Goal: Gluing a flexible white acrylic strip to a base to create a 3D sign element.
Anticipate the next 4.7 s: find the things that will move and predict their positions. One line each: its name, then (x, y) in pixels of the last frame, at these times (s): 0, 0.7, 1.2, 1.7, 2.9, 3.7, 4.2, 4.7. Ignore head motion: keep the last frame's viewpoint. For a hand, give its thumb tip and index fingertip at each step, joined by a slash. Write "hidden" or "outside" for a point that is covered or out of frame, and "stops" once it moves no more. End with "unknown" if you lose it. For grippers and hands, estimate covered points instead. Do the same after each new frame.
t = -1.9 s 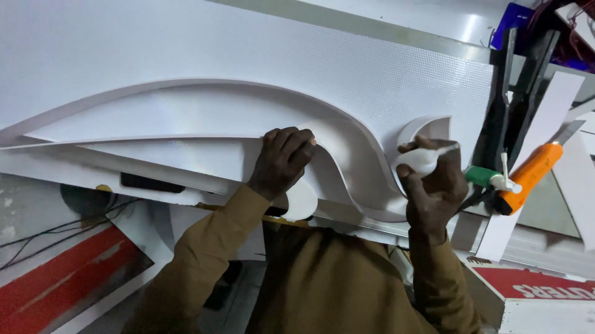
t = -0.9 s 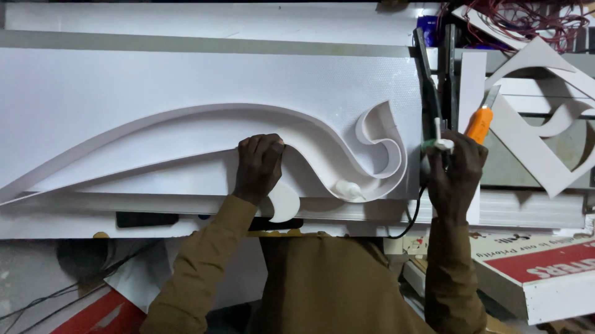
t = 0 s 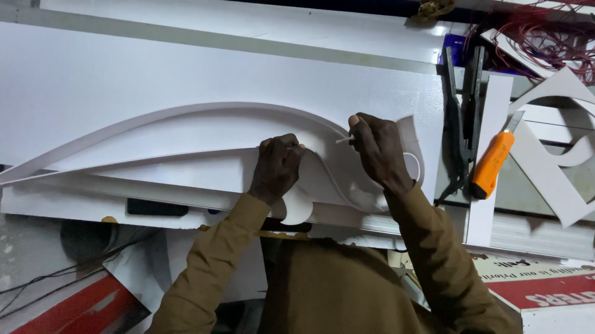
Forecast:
curved white acrylic sign piece with flexible edge strip: (325, 142) (326, 146) (325, 144) (333, 140) (345, 150) (346, 144) stops
translucent white glue bottle: (364, 198) (364, 198) (364, 198) (364, 198) (366, 207) (427, 151) (420, 157) (417, 155)
small green spray bottle with white nozzle: (356, 139) (449, 146) (409, 137) (420, 155) (448, 163) stops
left hand: (301, 146)/(300, 152) (302, 146)/(300, 154) (302, 147)/(298, 153) (312, 140)/(313, 147) (318, 141)/(321, 143) (321, 138)/(322, 142) stops
right hand: (354, 113)/(352, 145) (464, 146)/(451, 126) (403, 138)/(411, 126) (413, 157)/(430, 140) (373, 221)/(370, 206) (431, 155)/(444, 150) (432, 157)/(435, 150) (419, 152)/(425, 147)

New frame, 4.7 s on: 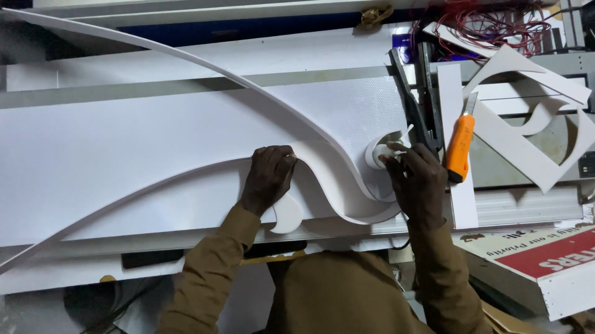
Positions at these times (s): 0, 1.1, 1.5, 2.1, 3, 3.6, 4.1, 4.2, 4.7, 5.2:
curved white acrylic sign piece with flexible edge strip: (315, 158) (321, 162) (330, 154) (327, 139) (320, 143) (319, 144) (320, 139) stops
translucent white glue bottle: (385, 155) (400, 165) stops
left hand: (295, 157)/(293, 162) (282, 162)/(296, 158) (285, 161)/(308, 148) (307, 151)/(307, 151) (287, 154)/(284, 133) (290, 150)/(290, 147) (298, 147)/(288, 152) stops
right hand: (382, 153)/(387, 148) (338, 218)/(334, 210) (337, 221)/(335, 214) (316, 153)/(308, 146) (323, 159)/(319, 155) (318, 155)/(316, 153) stops

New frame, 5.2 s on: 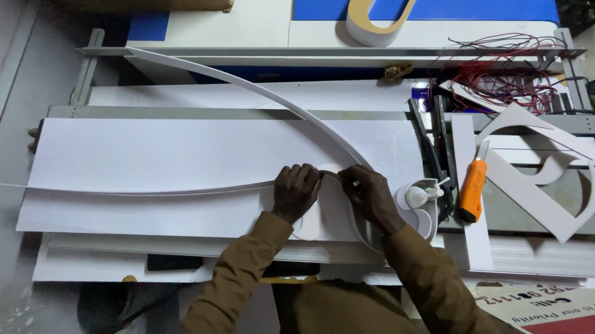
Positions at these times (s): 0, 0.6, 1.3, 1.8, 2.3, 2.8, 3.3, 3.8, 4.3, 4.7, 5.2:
curved white acrylic sign piece with flexible edge strip: (344, 166) (338, 166) (351, 168) (346, 169) (342, 168) (342, 162) (348, 157) (341, 167) (343, 158) (345, 161) (353, 177)
right hand: (343, 180)/(340, 177) (341, 179)/(339, 175) (349, 188)/(342, 176) (347, 187)/(339, 176) (347, 187)/(339, 176) (328, 176)/(326, 158) (333, 182)/(326, 168) (340, 186)/(335, 156) (327, 174)/(320, 151) (332, 181)/(323, 155) (392, 211)/(391, 208)

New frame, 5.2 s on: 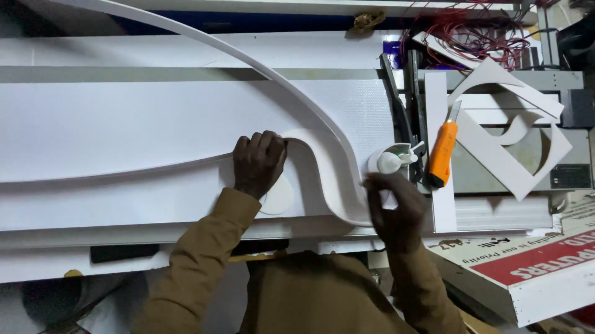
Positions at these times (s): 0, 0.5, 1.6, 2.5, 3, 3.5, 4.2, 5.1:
curved white acrylic sign piece with flexible edge strip: (322, 146) (324, 145) (320, 138) (320, 136) (316, 132) stops
translucent white glue bottle: (389, 162) (392, 161) (394, 156) (398, 135) (331, 86) (320, 102) (316, 105) (327, 98)
left hand: (281, 139)/(277, 145) (282, 138)/(279, 143) (277, 129)/(277, 139) (283, 131)/(277, 137) stops
right hand: (364, 183)/(362, 180) (383, 165)/(398, 157) (385, 154)/(395, 144) (389, 136)/(402, 108) (318, 90)/(326, 81) (305, 107)/(311, 94) (303, 108)/(310, 96) (310, 104)/(317, 91)

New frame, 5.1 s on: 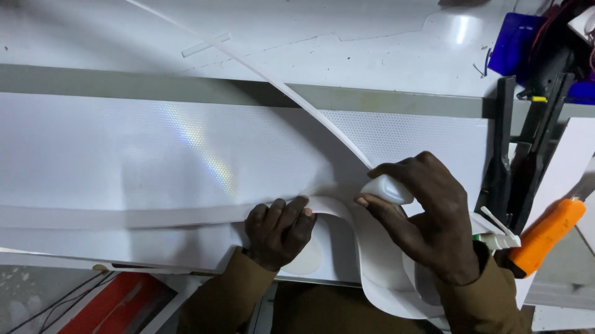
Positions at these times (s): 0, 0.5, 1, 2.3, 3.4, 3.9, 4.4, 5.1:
translucent white glue bottle: (386, 189) (401, 192) (492, 152) (427, 137) stops
small green spray bottle with white nozzle: (489, 240) (489, 240) (489, 240) (489, 240) (489, 240) (436, 282) (410, 229) (403, 217)
left hand: (309, 207)/(308, 212) (310, 206)/(312, 206) (311, 198)/(310, 208) (317, 195)/(309, 209) (319, 185)/(312, 190) stops
right hand: (357, 201)/(372, 178) (371, 194)/(383, 174) (469, 154)/(510, 119) (379, 278)/(382, 267) (455, 314)/(458, 298) (462, 310)/(471, 298) (481, 244)/(454, 217) (421, 213)/(394, 229)

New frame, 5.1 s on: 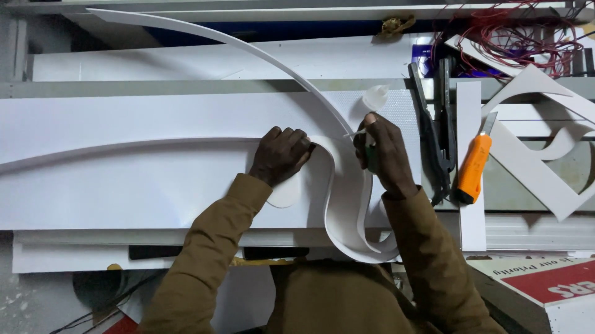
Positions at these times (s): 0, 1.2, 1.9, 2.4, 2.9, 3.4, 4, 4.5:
curved white acrylic sign piece with flexible edge strip: (340, 153) (342, 156) (344, 164) (344, 166) (340, 163) (339, 164) (335, 158) (334, 159)
small green spray bottle with white nozzle: (366, 142) (402, 121) stops
left hand: (312, 146)/(306, 145) (312, 145)/(306, 145) (320, 147)/(315, 146) (324, 153)/(320, 149) (328, 153)/(327, 148) (326, 151)/(327, 147) (289, 148)/(299, 143) (294, 154)/(306, 145)
right hand: (368, 115)/(358, 139) (400, 126)/(413, 108) (376, 209)/(372, 194) (361, 230)/(361, 223) (336, 157)/(333, 154) (344, 170)/(333, 154) stops

